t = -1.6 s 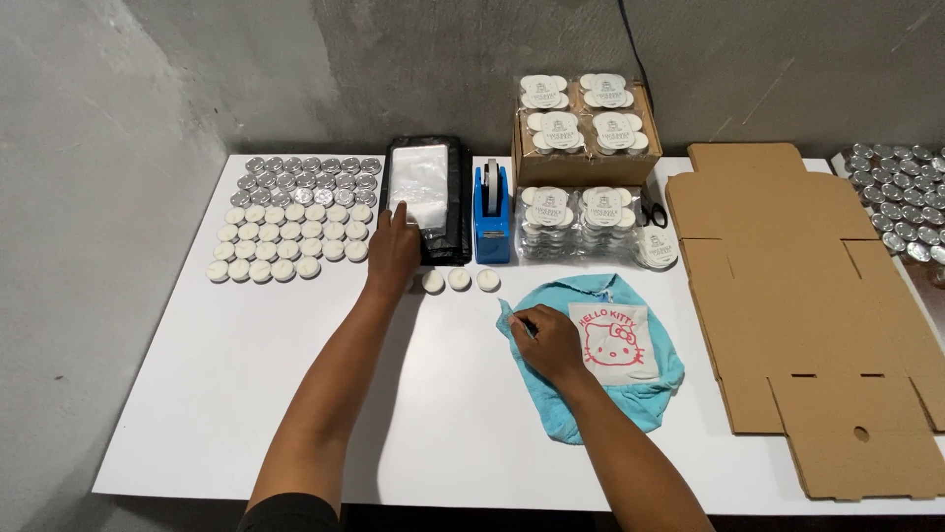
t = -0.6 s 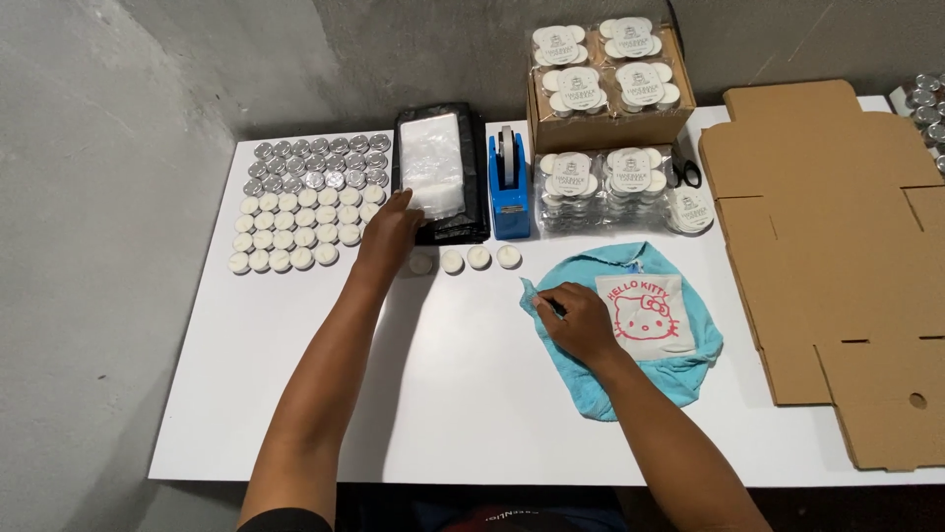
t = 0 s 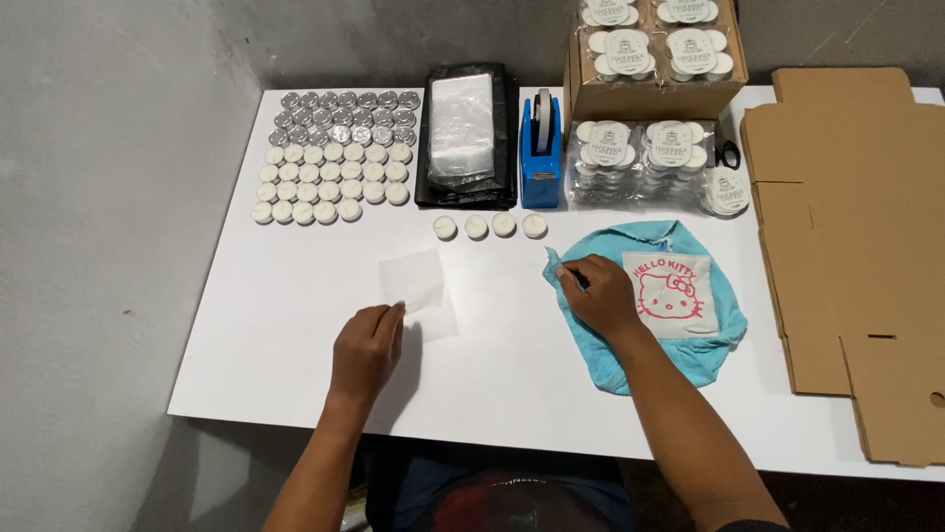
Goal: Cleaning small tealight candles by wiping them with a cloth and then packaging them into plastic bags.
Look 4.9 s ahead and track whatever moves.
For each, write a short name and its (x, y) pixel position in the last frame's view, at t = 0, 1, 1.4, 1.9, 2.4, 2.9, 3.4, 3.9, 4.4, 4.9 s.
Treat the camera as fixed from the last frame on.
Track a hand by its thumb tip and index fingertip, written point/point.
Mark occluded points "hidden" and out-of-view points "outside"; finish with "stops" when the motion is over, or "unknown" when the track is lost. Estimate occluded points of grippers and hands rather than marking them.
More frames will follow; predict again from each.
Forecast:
small clear plastic bag: (413, 281) (431, 331) (444, 315) (450, 313) (450, 312) (452, 315) (455, 321) (440, 314) (413, 301) (426, 307)
white tealight candle: (534, 226) (534, 226) (534, 226) (529, 224) (499, 276) (471, 285) (451, 299) (374, 299) stops
white tealight candle: (503, 225) (503, 225) (503, 225) (503, 225) (503, 225) (503, 225) (503, 225) (503, 225) (503, 225) (501, 258)
left hand: (397, 313)/(401, 310) (444, 323)/(448, 302) (442, 305)/(440, 290) (444, 289)/(437, 276) (446, 287)/(442, 279) (452, 288)/(450, 283) (462, 293)/(460, 287) (445, 288)/(442, 281) (408, 278)/(404, 275) (428, 282)/(426, 282)
right hand: (564, 269)/(560, 270) (518, 267)/(525, 259) (540, 241)/(555, 218) (528, 240)/(545, 217) (511, 293)/(516, 267) (493, 310)/(494, 285) (493, 327)/(486, 303) (507, 293)/(502, 281) (505, 243)/(516, 215) (503, 275)/(508, 246)

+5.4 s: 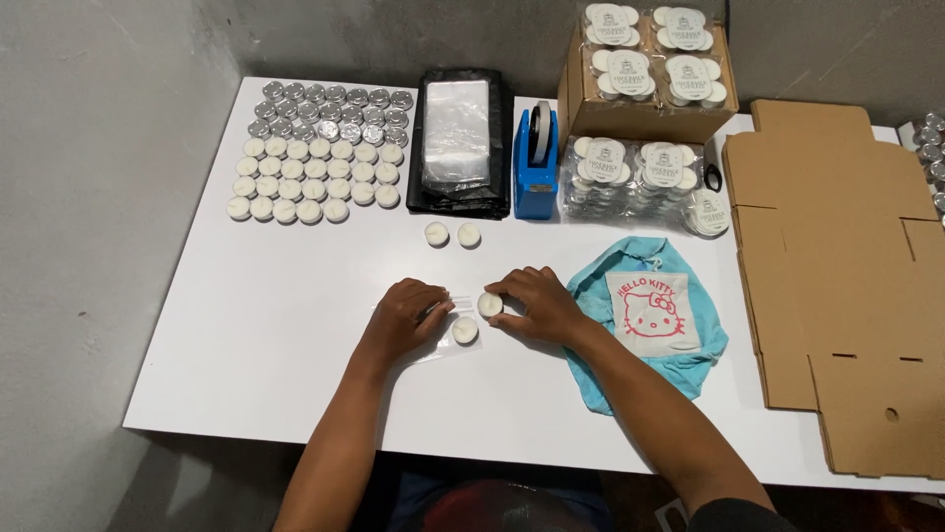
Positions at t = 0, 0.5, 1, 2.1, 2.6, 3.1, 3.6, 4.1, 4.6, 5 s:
small clear plastic bag: (447, 328) (459, 330) (454, 330) (380, 303) (434, 321) (455, 328) (425, 336) (393, 350) (425, 340) (439, 341)
white tealight candle: (490, 304) (483, 307) (466, 311) (442, 329) stops
white tealight candle: (468, 235) (468, 235) (468, 235) (464, 248) (476, 316) (479, 345) (430, 378) stops
white tealight candle: (436, 233) (436, 233) (436, 233) (436, 233) (436, 233) (436, 233) (436, 233) (436, 236) (454, 311) (459, 320)
left hand: (452, 305)/(450, 298) (468, 308)/(465, 299) (462, 306)/(458, 298) (371, 279)/(365, 281) (441, 293)/(441, 298) (460, 303)/(458, 298) (425, 313)/(421, 305) (382, 333)/(376, 328) (422, 323)/(416, 316) (440, 317)/(433, 307)
right hand: (489, 320)/(488, 288) (490, 324)/(484, 292) (495, 312)/(482, 287) (473, 260)/(478, 232) (493, 324)/(490, 295) (503, 337)/(486, 311) (482, 262)/(477, 245) (435, 252)/(437, 223) (458, 327)/(449, 300) (480, 324)/(462, 296)

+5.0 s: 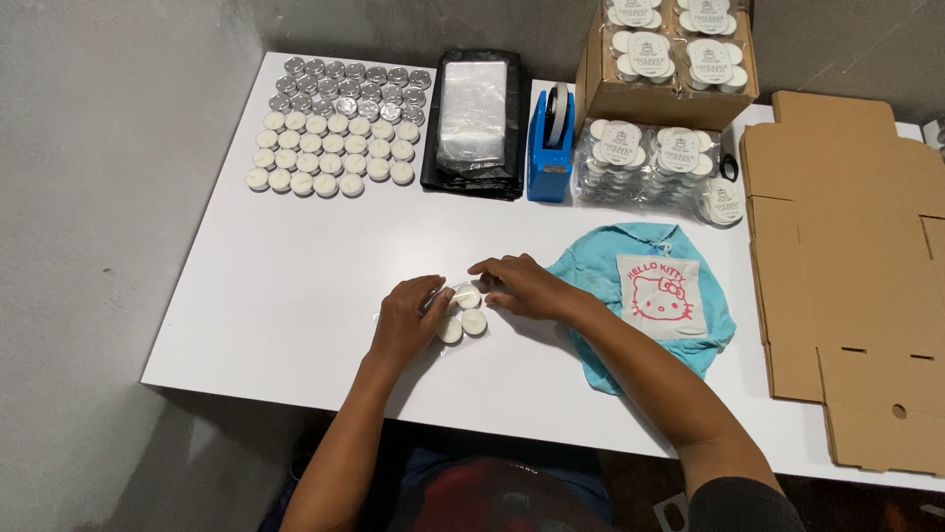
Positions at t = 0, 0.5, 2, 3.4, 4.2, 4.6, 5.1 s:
small clear plastic bag: (447, 315) (448, 318) (449, 327) (470, 316) (493, 327) stops
white tealight candle: (449, 330) (449, 331) (427, 345) hidden (495, 350) stops
white tealight candle: (446, 303) (443, 306) hidden hidden (466, 346) (470, 355) (470, 355)
white tealight candle: (474, 321) (472, 323) (451, 337) (471, 328) (496, 324) stops
white tealight candle: (468, 297) (468, 299) (448, 313) (450, 316) (470, 321) (469, 328) (469, 328)
white printed paper label: (722, 201) (722, 201) (722, 201) (722, 201) (722, 199) (728, 200) (752, 195)
left hand: (450, 291)/(443, 282) (452, 344)/(436, 293) (456, 352)/(442, 295) (486, 332)/(444, 295) (489, 327)/(462, 286) (468, 298)/(457, 266) (467, 276)/(473, 280)
right hand: (488, 301)/(472, 273) (487, 316)/(483, 296) (475, 329)/(472, 313) (565, 306)/(560, 281) (716, 199)/(746, 198) (723, 205)/(748, 200) (750, 208)/(772, 174)

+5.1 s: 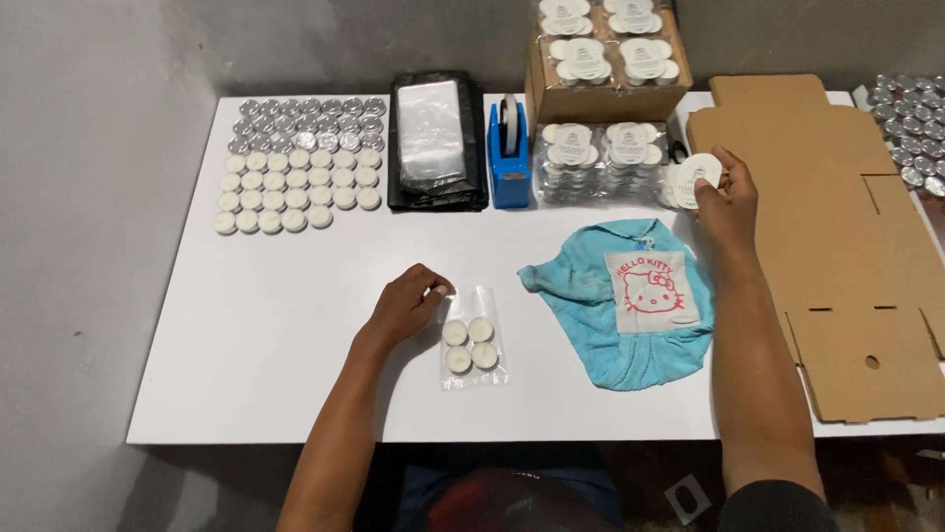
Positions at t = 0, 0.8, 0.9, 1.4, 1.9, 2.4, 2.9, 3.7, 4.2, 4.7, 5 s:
small clear plastic bag: (471, 338) (465, 341) (465, 341) (465, 343) (464, 348) (465, 347) (466, 346) (461, 349) (464, 350) (467, 324) (466, 296)
white printed paper label: (700, 173) (462, 259) (460, 265) (465, 307) (465, 325) (465, 329) (464, 329) (464, 344) (464, 343) hidden hidden
left hand: (442, 287)/(449, 290) (436, 292)/(440, 291) (436, 294)/(440, 292) (437, 296)/(440, 296) (439, 298)/(441, 297) (441, 299)/(442, 297) (441, 299)/(441, 297) (437, 301)/(439, 292) (440, 318)/(434, 324) (438, 296)/(441, 300) (437, 281)/(438, 282)
right hand: (700, 186)/(714, 151) (472, 246)/(472, 233) (468, 251)/(465, 236) (466, 284)/(460, 279) (465, 309)/(460, 299) (467, 310)/(461, 305) (462, 313)/(455, 307) (490, 288)/(488, 278) (490, 316)/(489, 322) (493, 298)/(491, 298) (499, 279)/(495, 278)

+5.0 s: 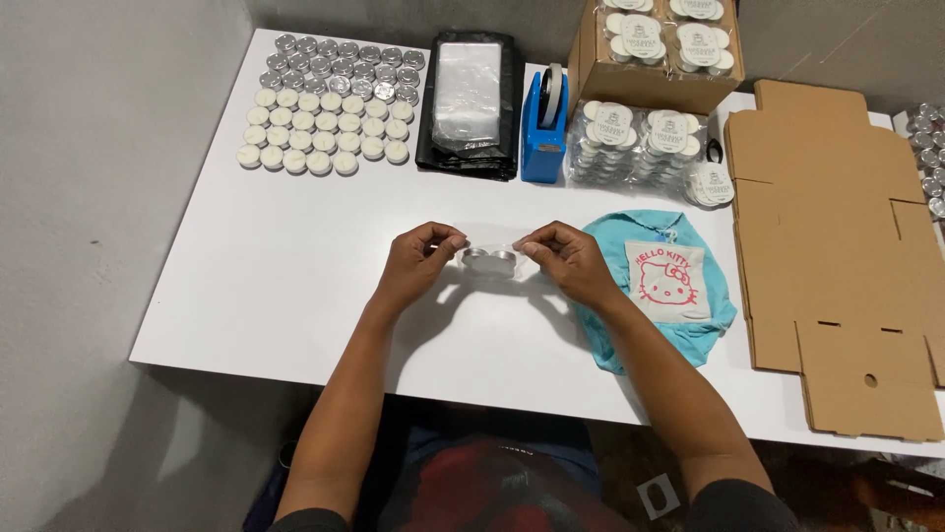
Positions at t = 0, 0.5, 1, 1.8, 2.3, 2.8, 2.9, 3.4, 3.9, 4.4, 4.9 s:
small clear plastic bag: (489, 257) (491, 232) (489, 299) (499, 250) (495, 276) stops
piece of clear tape: hidden hidden hidden hidden hidden hidden hidden hidden (544, 128) (545, 144) (547, 149)
left hand: (462, 238)/(461, 240) (465, 214)/(457, 199) (458, 279)/(466, 275) (465, 250)/(470, 247) (467, 291)/(471, 286) (477, 282)/(484, 279) stops
right hand: (524, 244)/(521, 243) (527, 216)/(527, 217) (525, 273)/(524, 271) (531, 251)/(529, 250) (525, 290)/(526, 270) (528, 283)/(518, 276) (538, 257)/(529, 251) (555, 142)/(547, 157) (552, 135)/(542, 143) (552, 151)/(564, 137) (554, 163)/(560, 159)

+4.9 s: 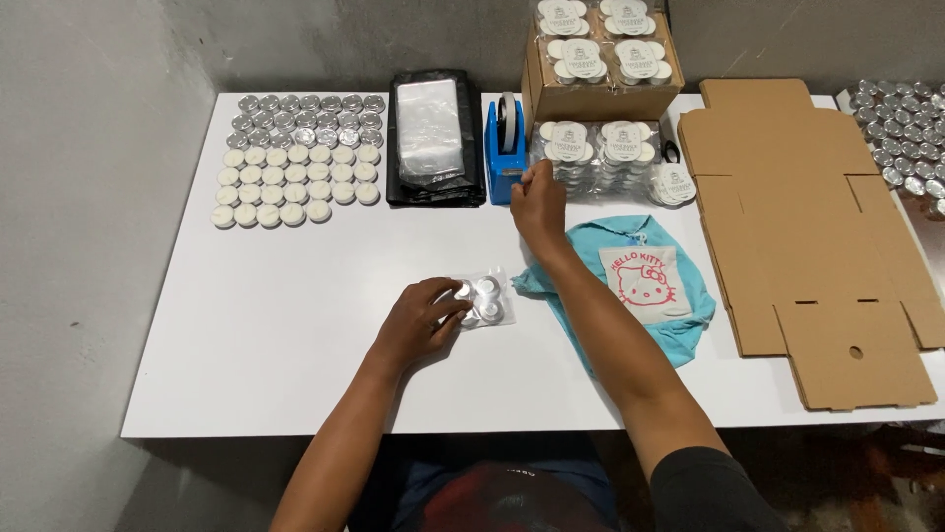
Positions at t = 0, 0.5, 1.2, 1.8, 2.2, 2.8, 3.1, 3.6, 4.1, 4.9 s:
small clear plastic bag: (478, 300) (480, 299) (478, 301) (481, 298) (482, 288) (482, 292) (481, 291) (484, 290) (553, 191) (573, 129)
white printed paper label: hidden hidden hidden hidden hidden (483, 291) (484, 290) (486, 288) (553, 190) (574, 125)
piece of clear tape: (512, 173) (499, 260) (481, 296) (481, 298) hidden hidden hidden hidden hidden hidden
left hand: (463, 311)/(469, 307) (463, 309)/(469, 306) (465, 310)/(470, 304) (466, 323)/(473, 304) (461, 297)/(466, 279) (460, 294)/(459, 282) stops
right hand: (522, 185)/(527, 181) (502, 253)/(499, 249) (483, 292)/(482, 291) (493, 305)/(484, 294) (507, 292)/(492, 281) (498, 294)/(493, 283) (501, 292)/(497, 281) (502, 290)/(497, 279) (569, 189)/(567, 192) (589, 123)/(607, 121)

